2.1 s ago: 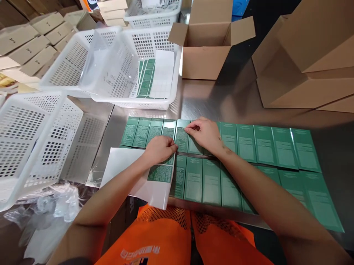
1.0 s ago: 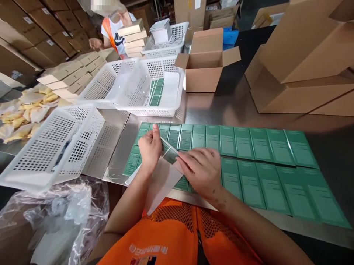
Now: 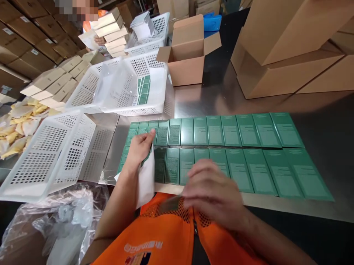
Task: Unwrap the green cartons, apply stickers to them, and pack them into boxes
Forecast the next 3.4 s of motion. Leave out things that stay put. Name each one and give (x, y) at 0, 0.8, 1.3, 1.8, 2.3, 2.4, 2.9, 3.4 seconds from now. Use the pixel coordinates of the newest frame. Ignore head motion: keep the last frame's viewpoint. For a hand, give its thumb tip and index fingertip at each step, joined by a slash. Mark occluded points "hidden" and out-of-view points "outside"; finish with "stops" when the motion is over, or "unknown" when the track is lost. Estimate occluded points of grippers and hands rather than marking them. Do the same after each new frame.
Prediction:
sticker sheet, mostly used: (145, 177) (151, 224) (151, 225) (153, 224) (150, 227) (149, 227) (150, 228) (152, 223)
green sticker: (170, 204) (187, 170) (188, 174) (190, 176) (187, 172) stops
left hand: (155, 131)/(152, 147) (181, 179)/(175, 186) (186, 185)/(182, 180) (185, 185)/(182, 180) (182, 179)/(177, 187) stops
right hand: (186, 190)/(182, 195) (192, 158)/(191, 159) (192, 162)/(192, 165) (196, 160)/(197, 165) (192, 158)/(192, 161) (191, 158)/(190, 160) (191, 158)/(190, 161) (191, 160)/(192, 154)

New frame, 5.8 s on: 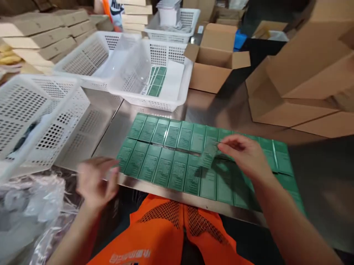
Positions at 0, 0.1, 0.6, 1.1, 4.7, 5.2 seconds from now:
rows of green cartons: (204, 157) (204, 157) (204, 157) (204, 157) (200, 154) (193, 154)
green sticker: (208, 155) (207, 148) (197, 140) (196, 141) hidden hidden
right hand: (217, 144)/(221, 146) (213, 137)/(217, 139) (204, 131)/(206, 133) (202, 132)/(203, 134) (287, 171)/(285, 164) (262, 173)/(265, 160)

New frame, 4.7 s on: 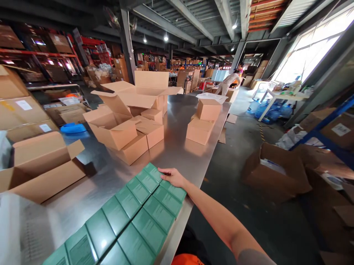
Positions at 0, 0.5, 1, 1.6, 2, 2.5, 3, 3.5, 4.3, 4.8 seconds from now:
rows of green cartons: (119, 237) (109, 252) outside stops
right hand: (158, 176)/(157, 171) (146, 198)/(144, 186) (97, 250)/(97, 228) outside outside outside (92, 245)/(103, 238) outside outside outside

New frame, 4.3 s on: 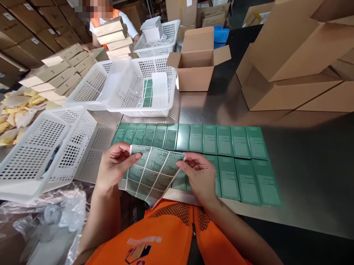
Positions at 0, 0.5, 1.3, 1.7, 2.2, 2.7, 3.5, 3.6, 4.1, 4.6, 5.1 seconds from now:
sheet of green stickers: (153, 173) (156, 175) (148, 176) (151, 177) (136, 179) (150, 211) (154, 216) (154, 216) (156, 216) (143, 192) (152, 187)
green sticker: (173, 163) (175, 165) (166, 172) (167, 171) (177, 194) (179, 171) (179, 170) (179, 169) (178, 170) (161, 173) (161, 173)
left hand: (140, 156)/(132, 155) (139, 162)/(131, 161) (137, 158)/(130, 155) (138, 160)/(135, 158) (131, 153)/(129, 157) (173, 178)/(170, 180) (176, 181)/(169, 190) (176, 181)/(169, 190) (176, 182)/(169, 190) (153, 151)/(151, 163) (154, 149)/(152, 160)
right hand: (177, 161)/(183, 155) (179, 162)/(185, 156) (173, 167)/(178, 177) (175, 167)/(175, 161) (193, 199)/(187, 199) (182, 161)/(183, 164) (183, 161)/(184, 165) (183, 161)/(184, 165) (185, 162)/(187, 154) (186, 184)/(179, 163) (183, 187)/(178, 166)

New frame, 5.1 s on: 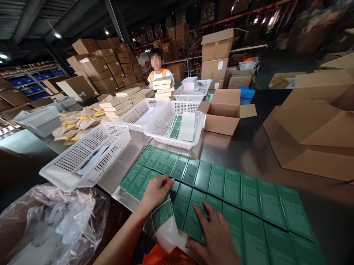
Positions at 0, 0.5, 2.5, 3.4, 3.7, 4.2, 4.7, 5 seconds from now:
sheet of green stickers: (164, 219) (170, 215) (184, 211) (192, 216) (187, 212) (166, 205) (182, 219) (184, 218)
green sticker: hidden hidden (190, 200) (202, 205) (198, 201) (208, 195) (202, 177) (202, 178)
green sticker: hidden hidden (178, 189) (188, 192) (187, 190) (165, 178) hidden hidden
right hand: (194, 236)/(192, 206) (190, 230)/(189, 206) (196, 199)/(196, 188) (210, 204)/(209, 195) (209, 204)/(203, 201) (221, 195)/(220, 196) (206, 166)/(206, 168) (206, 168)/(205, 169)

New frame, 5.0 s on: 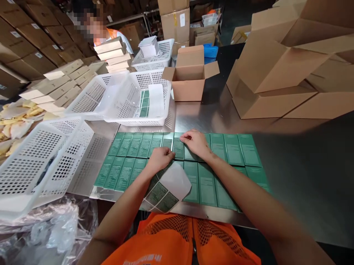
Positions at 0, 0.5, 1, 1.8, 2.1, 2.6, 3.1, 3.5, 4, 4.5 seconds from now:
sheet of green stickers: (168, 188) (169, 187) (171, 189) (171, 188) (170, 189) (167, 188) (157, 182) (169, 195) (178, 191) (180, 190)
green sticker: hidden hidden hidden hidden (166, 161) (168, 153) (168, 199) (195, 149) (191, 149) (191, 149)
left hand: (174, 153)/(171, 160) (174, 153)/(170, 160) (172, 155)/(171, 161) (163, 135)/(162, 140) (164, 141)/(165, 144) (167, 152)/(166, 148) (150, 148)/(149, 145) (186, 154)/(184, 156) (186, 154)/(184, 162) (187, 154)/(184, 162)
right hand: (181, 138)/(180, 139) (181, 139)/(180, 141) (184, 138)/(184, 130) (173, 159)/(177, 148) (172, 160)/(172, 149) (170, 162)/(164, 167) (178, 202)/(174, 208) (200, 138)/(198, 138) (193, 138)/(193, 140) (194, 139)/(194, 142)

